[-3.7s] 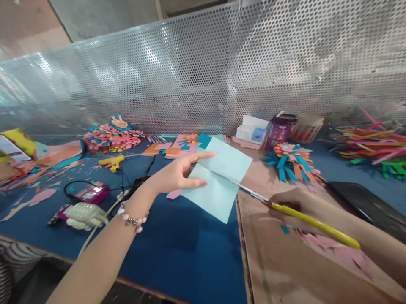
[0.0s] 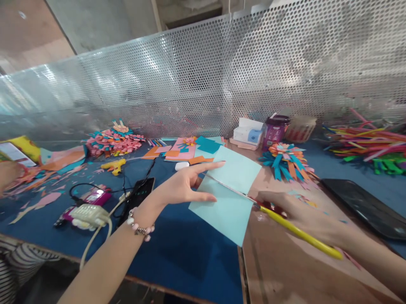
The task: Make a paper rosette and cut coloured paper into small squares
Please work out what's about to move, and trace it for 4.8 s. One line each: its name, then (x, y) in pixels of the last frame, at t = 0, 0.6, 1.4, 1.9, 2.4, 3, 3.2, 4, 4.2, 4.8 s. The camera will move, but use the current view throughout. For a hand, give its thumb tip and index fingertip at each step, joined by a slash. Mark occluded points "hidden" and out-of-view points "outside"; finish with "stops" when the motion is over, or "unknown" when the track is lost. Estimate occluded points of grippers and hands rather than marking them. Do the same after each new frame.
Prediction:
yellow-handled scissors: (266, 209) (266, 209) (265, 209) (254, 198) (240, 181) (261, 251) stops
light blue paper piece: (226, 193) (225, 191) (214, 180) (208, 174) (200, 187) (200, 181) (205, 184) (211, 189) (208, 190) (209, 191)
light blue paper piece: hidden hidden hidden hidden hidden hidden (181, 220) (195, 230) hidden hidden
right hand: (256, 214)/(257, 215) (256, 213)/(260, 218) (258, 210)/(263, 218) (253, 197)/(263, 201) (243, 179)/(246, 180) (221, 164)/(215, 164) (221, 172)/(219, 174) (215, 186)/(216, 188) (213, 190)/(212, 183) (214, 189)/(216, 189)

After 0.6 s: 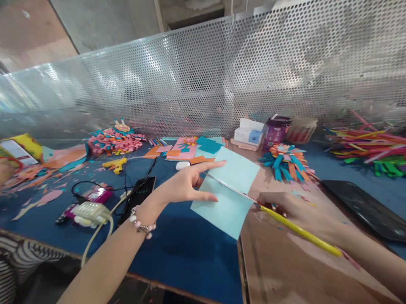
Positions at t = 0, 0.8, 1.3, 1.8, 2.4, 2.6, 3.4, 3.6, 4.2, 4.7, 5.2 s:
yellow-handled scissors: (266, 209) (265, 208) (255, 198) (241, 181) (262, 248) stops
light blue paper piece: (226, 191) (215, 179) (209, 173) (201, 186) (201, 180) (206, 184) (212, 188) (209, 190) (210, 191) (208, 189) (200, 182)
light blue paper piece: hidden hidden hidden hidden hidden (182, 218) (196, 228) hidden hidden hidden (203, 223)
right hand: (256, 212)/(260, 218) (258, 210)/(263, 218) (254, 198)/(263, 201) (243, 179)/(247, 180) (222, 164)/(216, 164) (222, 172)/(220, 174) (216, 186)/(217, 188) (214, 190)/(213, 182) (215, 188)/(216, 189) (217, 185)/(213, 175) (211, 197)/(209, 192)

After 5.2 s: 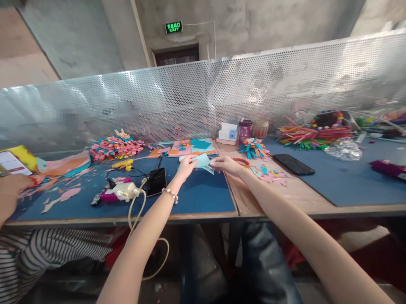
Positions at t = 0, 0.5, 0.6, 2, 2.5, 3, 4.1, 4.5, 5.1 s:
left hand: (199, 159)/(199, 156) (207, 166)/(206, 158) (207, 167)/(207, 158) (205, 162)/(206, 156) stops
right hand: (212, 165)/(209, 165) (210, 160)/(214, 158) (210, 161)/(213, 155) (209, 159)/(210, 156) (209, 159)/(209, 156) (209, 160)/(209, 157) (209, 160)/(210, 160) stops

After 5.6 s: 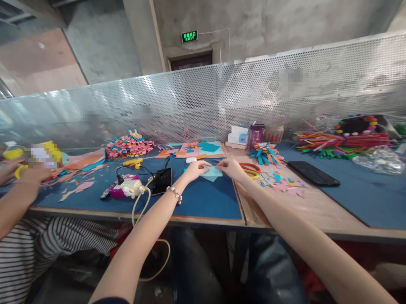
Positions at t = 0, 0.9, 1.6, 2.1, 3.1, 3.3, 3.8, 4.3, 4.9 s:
left hand: (210, 170)/(212, 166) (210, 176)/(213, 177) (209, 176)/(212, 177) (210, 177)/(212, 177) (209, 179)/(211, 177) (209, 180)/(212, 177) (210, 179)/(212, 176) (211, 186)/(212, 175) (211, 179)/(209, 168)
right hand: (216, 168)/(217, 168) (218, 175)/(217, 173) (215, 181)/(215, 181) (219, 185)/(215, 186) (218, 183)/(204, 183) (219, 182)/(207, 185) (230, 182)/(223, 186) (220, 180)/(220, 171) (217, 171)/(217, 164)

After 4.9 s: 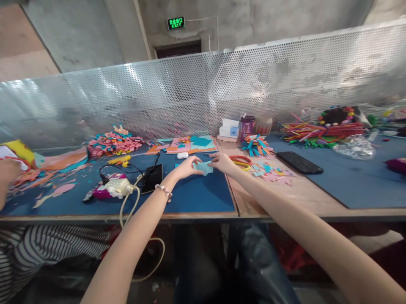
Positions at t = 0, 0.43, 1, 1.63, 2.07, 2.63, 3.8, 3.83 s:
yellow-handled scissors: (239, 161) (239, 161) (239, 161) (239, 161) (236, 162) (236, 163) (234, 147) (234, 147)
light blue paper piece: (204, 167) (202, 156) (207, 152) (206, 155) (208, 160) (203, 161) (199, 155) (199, 155)
left hand: (204, 174)/(201, 163) (201, 153)/(201, 156) (206, 153)/(206, 149) (201, 160)/(200, 148) (204, 163)/(200, 150) (199, 160)/(202, 159) (195, 158)/(197, 155) (195, 158)/(197, 155)
right hand: (209, 165)/(209, 157) (207, 156)/(208, 157) (212, 156)/(211, 154) (216, 154)/(212, 155) (220, 152)/(217, 154) (228, 162)/(237, 162) (232, 150)/(228, 147) (232, 150)/(228, 148)

